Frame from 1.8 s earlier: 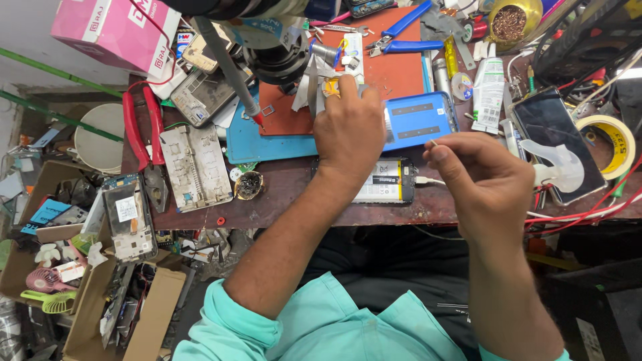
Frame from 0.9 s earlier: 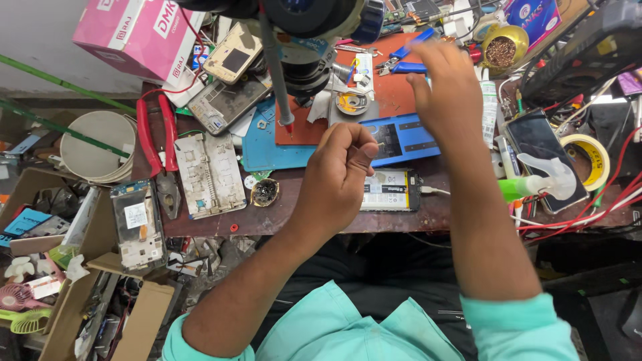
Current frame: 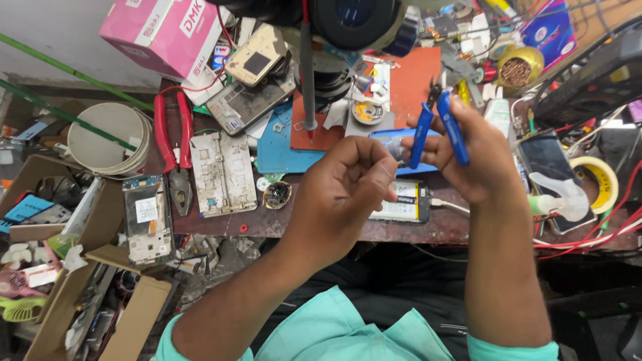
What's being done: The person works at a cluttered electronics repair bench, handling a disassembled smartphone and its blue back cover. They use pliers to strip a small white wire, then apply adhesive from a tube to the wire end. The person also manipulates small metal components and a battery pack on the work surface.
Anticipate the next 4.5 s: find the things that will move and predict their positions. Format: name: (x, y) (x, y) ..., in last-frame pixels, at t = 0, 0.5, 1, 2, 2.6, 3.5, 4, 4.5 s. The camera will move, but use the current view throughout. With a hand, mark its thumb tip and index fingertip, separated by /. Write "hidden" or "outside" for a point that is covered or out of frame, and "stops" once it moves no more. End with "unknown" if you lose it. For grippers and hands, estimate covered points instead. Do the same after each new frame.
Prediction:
blue-handled cutting pliers: (438, 120) (443, 74) (422, 54) (490, 247) (513, 264) (521, 276) (475, 264) (425, 291)
small white wire piece: hidden hidden hidden (460, 243) (475, 266) (476, 268) (460, 249) (435, 222)
left hand: (389, 167)/(389, 170) (394, 167)/(393, 169) (400, 173)/(400, 175) (449, 252)/(446, 223) (447, 268)/(466, 255) (465, 275)/(470, 250) (448, 259)/(450, 241) (423, 232)/(424, 215)
right hand: (459, 100)/(433, 102) (458, 31)/(448, 40) (407, 65)/(430, 52) (475, 247)/(507, 226) (489, 278)/(519, 248) (486, 277)/(533, 257) (506, 233)/(473, 196) (436, 261)/(407, 221)

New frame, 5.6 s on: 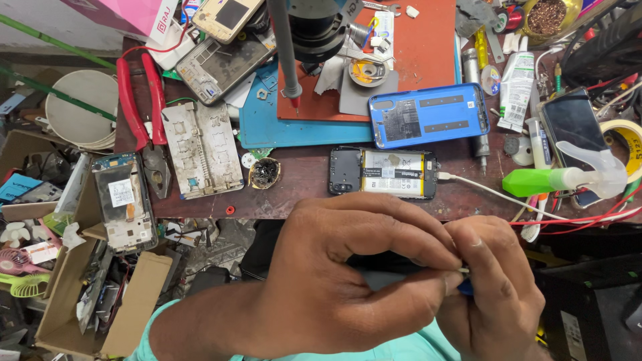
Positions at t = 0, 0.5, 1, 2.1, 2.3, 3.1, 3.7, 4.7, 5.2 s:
blue-handled cutting pliers: (461, 285) (463, 286) (468, 279) (470, 288) (471, 289) (460, 59) (447, 50) stops
blue phone back cover: (427, 115) (427, 115) (427, 115) (427, 115) (427, 115) (427, 115) (433, 107) (468, 204) (472, 220)
small white wire piece: (462, 270) (463, 273) (464, 265) (468, 278) (469, 278) (415, 190) (389, 147) (446, 195) (454, 208)
left hand: (436, 284)/(446, 264) (432, 287)/(446, 268) (440, 280)/(446, 260) (439, 293)/(452, 272) (442, 294)/(450, 274) (403, 181)/(405, 167) (382, 151)/(380, 142) (431, 206)/(436, 191) (439, 221)/(445, 202)
right hand: (435, 262)/(469, 225) (434, 268)/(461, 232) (436, 251)/(467, 216) (426, 266)/(468, 227) (426, 268)/(470, 229) (435, 72)/(453, 45) (442, 98)/(447, 81) (479, 185)/(477, 182) (484, 201)/(484, 198)

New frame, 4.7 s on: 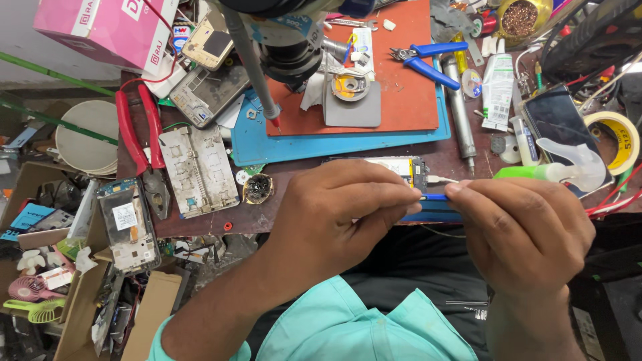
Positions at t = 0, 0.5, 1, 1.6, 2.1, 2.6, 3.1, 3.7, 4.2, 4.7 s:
blue phone back cover: (436, 207) (443, 221) (433, 226) (436, 237) (446, 246) (447, 248) (447, 248) (415, 152) (409, 59) (409, 57)
small white wire piece: (421, 199) (430, 210) (429, 214) (430, 223) (435, 233) (434, 234) (434, 237) hidden hidden (421, 224)
left hand: (409, 210)/(411, 195) (418, 224)/(420, 206) (415, 224)/(417, 214) (420, 235)/(419, 215) (429, 244)/(424, 228) (427, 246)/(423, 230) (426, 246)/(426, 233) (374, 216)/(364, 212) (359, 220)/(354, 217) (409, 231)/(410, 217)
right hand: (457, 187)/(453, 184) (463, 201)/(461, 198) (468, 204)/(463, 201) (479, 219)/(471, 211) (488, 222)/(480, 214) (488, 224)/(478, 216) (480, 224)/(475, 218) (451, 129)/(450, 126) (444, 42)/(444, 39) (434, 211)/(427, 199)

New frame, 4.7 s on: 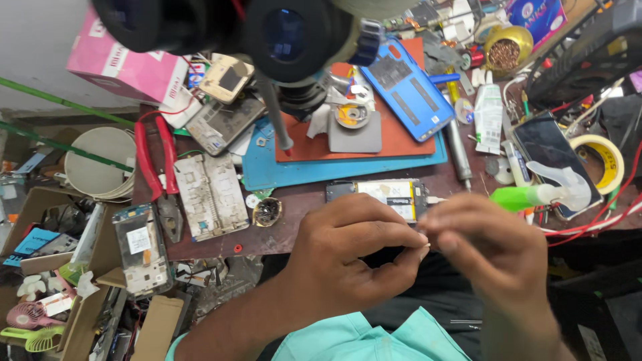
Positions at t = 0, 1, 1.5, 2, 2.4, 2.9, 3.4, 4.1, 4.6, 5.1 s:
white and green adhesive tube: (488, 116) (488, 116) (488, 116) (493, 98) (499, 81) (378, 226) (373, 216) (373, 222) (374, 215) (364, 210)
small white tube cap: (488, 77) (488, 77) (488, 77) (463, 125) (440, 169) (405, 234) (401, 216) (403, 224) (402, 216) (465, 191)
left hand: (417, 252)/(418, 239) (432, 252)/(434, 233) (406, 210)/(396, 207) (389, 208)/(384, 203) (377, 189)/(374, 183) (380, 189)/(378, 184) (379, 163)/(371, 156) (379, 164)/(368, 159) (371, 164)/(367, 153) (362, 154)/(355, 149)
right hand: (439, 232)/(431, 221) (439, 237)/(440, 232) (466, 111)/(473, 92) (482, 87)/(513, 57) (468, 84)/(495, 73) (391, 239)/(390, 216) (400, 232)/(395, 212) (404, 228)/(407, 222) (401, 222)/(395, 200) (450, 200)/(451, 180)

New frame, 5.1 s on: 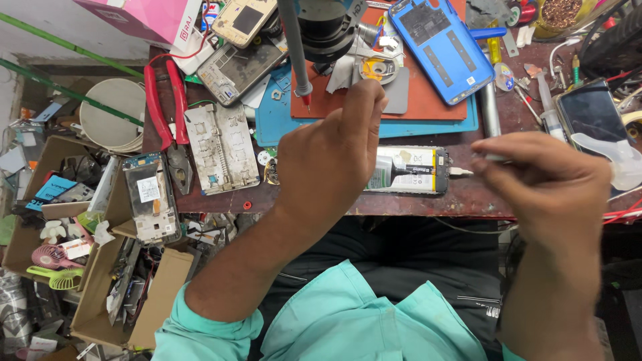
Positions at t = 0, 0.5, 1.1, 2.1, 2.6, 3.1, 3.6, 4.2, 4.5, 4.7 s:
white and green adhesive tube: (379, 171) (374, 176) (377, 165) (343, 167) (382, 206) (364, 195) (361, 186) (336, 138) (313, 155) (330, 172)
small white tube cap: (494, 157) (460, 124) (426, 91) stops
left hand: (384, 107)/(376, 100) (382, 102)/(370, 96) (375, 96)/(364, 86) (407, 171)/(411, 181) (402, 159)/(414, 143) (417, 218)/(413, 241) (415, 178)/(434, 185) (350, 134)/(363, 124) (342, 180)/(335, 180) (387, 236)/(381, 241)
right hand: (476, 167)/(479, 146) (416, 93)/(423, 80) (415, 167)/(419, 158) (420, 203)/(421, 216) (420, 227)/(420, 220) (434, 234)/(425, 237) (433, 221)/(450, 208) (493, 201)/(504, 237) (480, 210)/(455, 226) (456, 208)/(426, 215)

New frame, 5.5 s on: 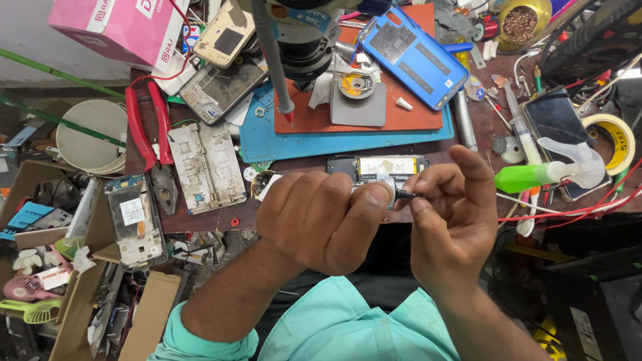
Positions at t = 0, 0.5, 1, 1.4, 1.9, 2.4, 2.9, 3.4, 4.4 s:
white and green adhesive tube: (356, 191) (355, 185) (397, 186) (379, 195) (371, 187) (384, 198) (400, 194) (406, 199) (572, 263)
left hand: (379, 181)/(372, 181) (371, 179)/(375, 187) (407, 153)/(398, 146) (405, 163)/(393, 152) (378, 143)/(371, 142) (396, 156)/(392, 158) (406, 153)/(409, 156) (410, 163)/(413, 162) (416, 179)/(422, 166)
right hand: (417, 200)/(452, 154) (419, 192)/(463, 157) (424, 186)/(471, 179) (413, 187)/(445, 180) (470, 235)/(474, 231) (442, 253)/(422, 222) (476, 198)/(458, 212) (383, 225)/(424, 160) (575, 227)/(560, 201)

